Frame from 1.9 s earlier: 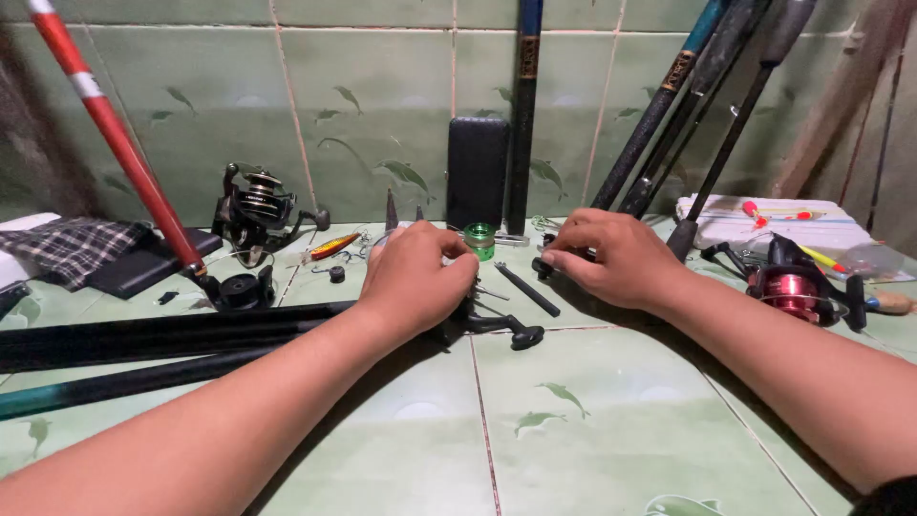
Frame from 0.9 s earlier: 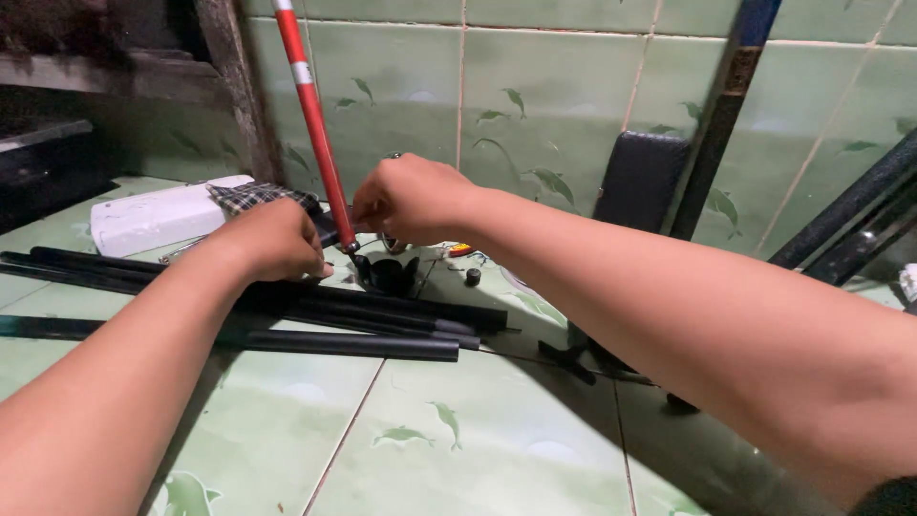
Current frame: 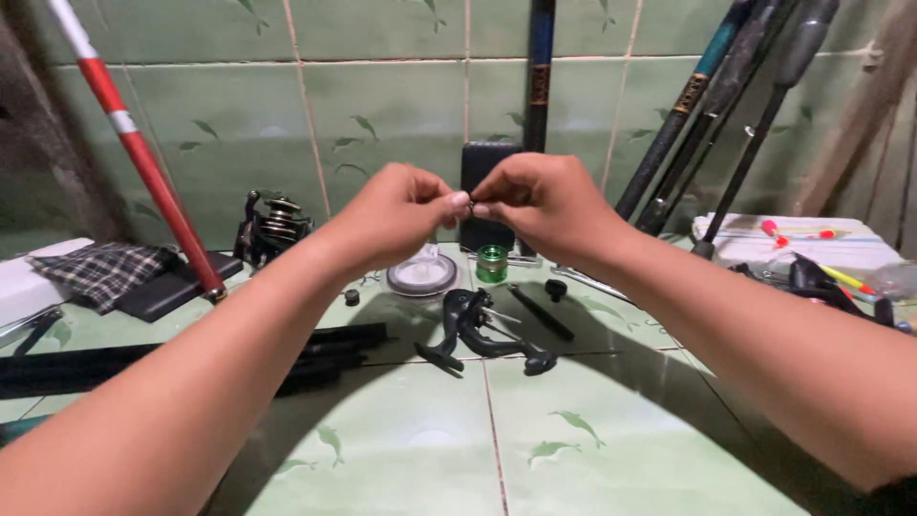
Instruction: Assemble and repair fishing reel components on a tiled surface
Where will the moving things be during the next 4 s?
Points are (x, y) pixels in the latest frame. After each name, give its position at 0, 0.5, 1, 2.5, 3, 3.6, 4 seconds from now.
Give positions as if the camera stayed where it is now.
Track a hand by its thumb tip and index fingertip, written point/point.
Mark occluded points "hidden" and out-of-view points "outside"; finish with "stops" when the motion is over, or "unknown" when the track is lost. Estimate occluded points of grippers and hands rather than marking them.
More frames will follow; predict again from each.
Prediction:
black spinning reel body with metal shaft: (460, 320) (464, 290) (454, 250) (468, 254) stops
tiny metal reel part: (470, 204) (509, 236) (508, 233) (498, 237) (493, 243) stops
left hand: (457, 205)/(459, 220) (472, 305)/(463, 281) (463, 256)/(459, 228) (475, 257)/(465, 231) (480, 262)/(472, 235) (479, 260)/(472, 226) (484, 259)/(461, 229)
right hand: (484, 217)/(478, 202) (523, 246)/(510, 229) (518, 241)/(518, 209) (504, 249)/(515, 232) (500, 255)/(505, 244) stops

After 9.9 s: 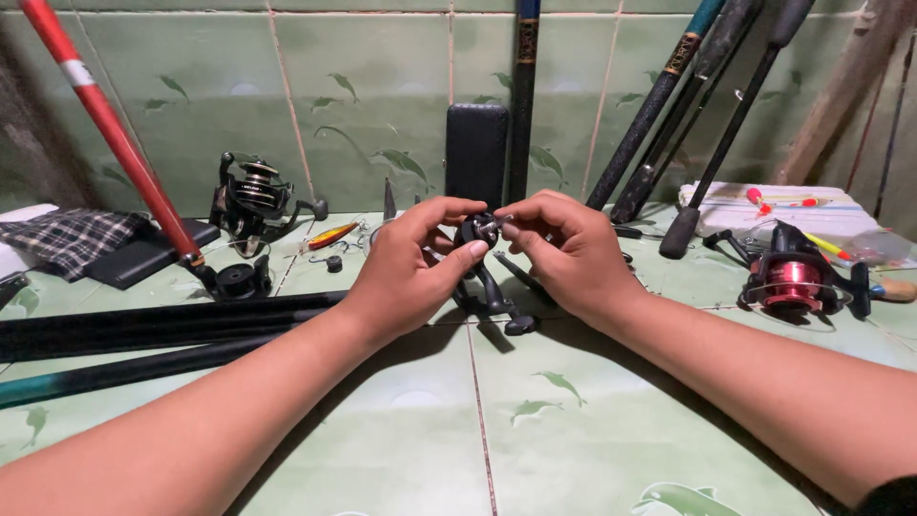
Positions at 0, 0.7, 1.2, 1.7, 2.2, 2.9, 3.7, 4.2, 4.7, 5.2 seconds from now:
black spinning reel body with metal shaft: (477, 234) (473, 229) (417, 195) (411, 194) (410, 196) (410, 197) (429, 207) (439, 215) (438, 214) (457, 219)
left hand: (479, 247)/(486, 208) (481, 238)/(484, 201) (426, 202)/(419, 165) (427, 205)/(416, 168) (427, 204)/(416, 172) (423, 200)/(402, 166) (450, 216)/(435, 183) (462, 224)/(448, 189) (461, 225)/(450, 190) (480, 233)/(472, 197)
right hand: (511, 225)/(504, 219) (511, 221)/(499, 215) (560, 194)/(553, 203) (574, 196)/(562, 185) (545, 225)/(533, 214) (544, 272)/(536, 269) (531, 204)/(528, 175) (501, 216)/(509, 190) (491, 216)/(506, 192) (483, 225)/(497, 202)

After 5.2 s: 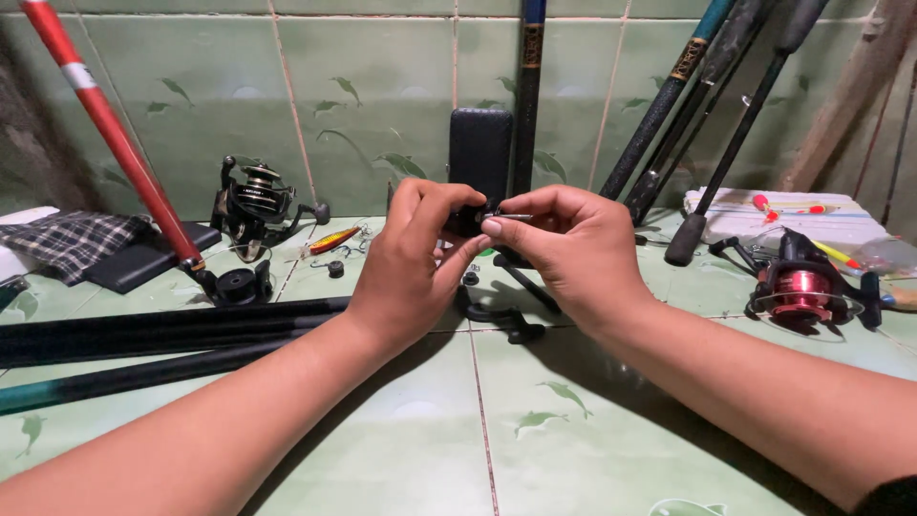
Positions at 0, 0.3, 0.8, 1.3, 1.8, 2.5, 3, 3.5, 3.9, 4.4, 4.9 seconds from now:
black spinning reel body with metal shaft: (464, 219) (466, 217) (469, 216) (471, 216) (470, 217) (448, 194) (446, 192) (451, 194) (459, 188) (458, 191) (463, 200)
left hand: (487, 234)/(480, 198) (485, 232)/(478, 197) (490, 230)/(483, 189) (490, 222)/(481, 193) (490, 221)/(479, 194) (460, 206)/(439, 162) (453, 203)/(427, 170) (456, 203)/(428, 168) (452, 205)/(438, 160) (451, 211)/(431, 174) (455, 215)/(437, 174)
right hand: (491, 226)/(504, 203) (487, 223)/(506, 188) (492, 222)/(511, 192) (489, 220)/(507, 196) (487, 226)/(496, 210) (507, 224)/(500, 203) (489, 235)/(489, 212) (482, 246)/(484, 220) (478, 246)/(484, 223) (481, 248)/(491, 202) (470, 268)/(482, 176)

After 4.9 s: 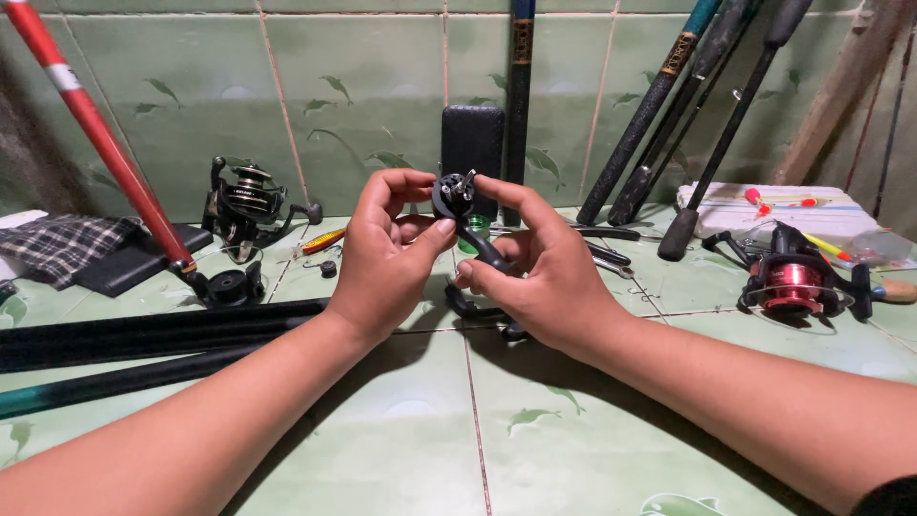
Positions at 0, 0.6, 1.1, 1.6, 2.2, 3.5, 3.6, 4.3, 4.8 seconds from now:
black spinning reel body with metal shaft: (454, 201) (454, 201) (454, 201) (442, 217) (443, 220) (451, 213) stops
left hand: (447, 216)/(428, 175) (447, 217)/(428, 176) (442, 217)/(430, 178) (418, 195)/(431, 202) (423, 196)/(435, 208) (426, 211)/(437, 196) (429, 215)/(438, 188) (436, 219)/(428, 199) (439, 220)/(435, 197)
right hand: (462, 269)/(473, 177) (463, 269)/(471, 184) (460, 267)/(471, 184) (479, 265)/(467, 200) (477, 269)/(460, 205) (484, 260)/(466, 192) (484, 259)/(466, 192) (484, 257)/(470, 195) (485, 253)/(478, 194)

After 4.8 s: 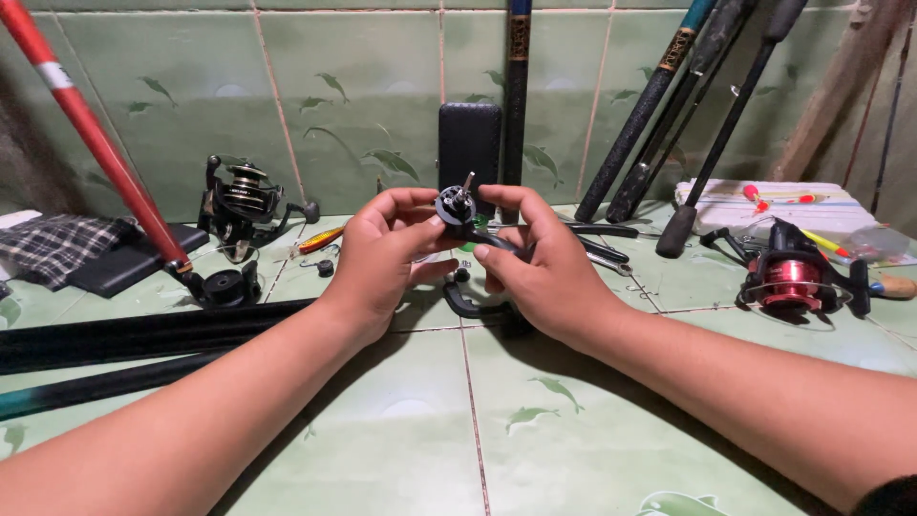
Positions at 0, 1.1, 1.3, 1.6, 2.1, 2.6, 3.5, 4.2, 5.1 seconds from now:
black spinning reel body with metal shaft: (457, 209) (394, 194) (393, 197) (392, 196) (388, 194) (390, 194) (466, 238) (462, 238) (468, 243)
thin black pen-like tool: hidden (502, 270) (502, 272) (516, 264) (519, 232) (520, 227) (515, 214) (518, 217) (519, 221)
left hand: (440, 221)/(435, 198) (411, 187)/(389, 186) (410, 189)/(389, 187) (409, 188)/(387, 186) (405, 188)/(384, 186) (406, 187)/(387, 185) (457, 219)/(472, 231) stops
right hand: (486, 254)/(478, 195) (513, 282)/(532, 282) (516, 275)/(531, 276) (530, 273)/(517, 262) (510, 246)/(504, 235) (515, 234)/(514, 230) (542, 198)/(539, 211) stops

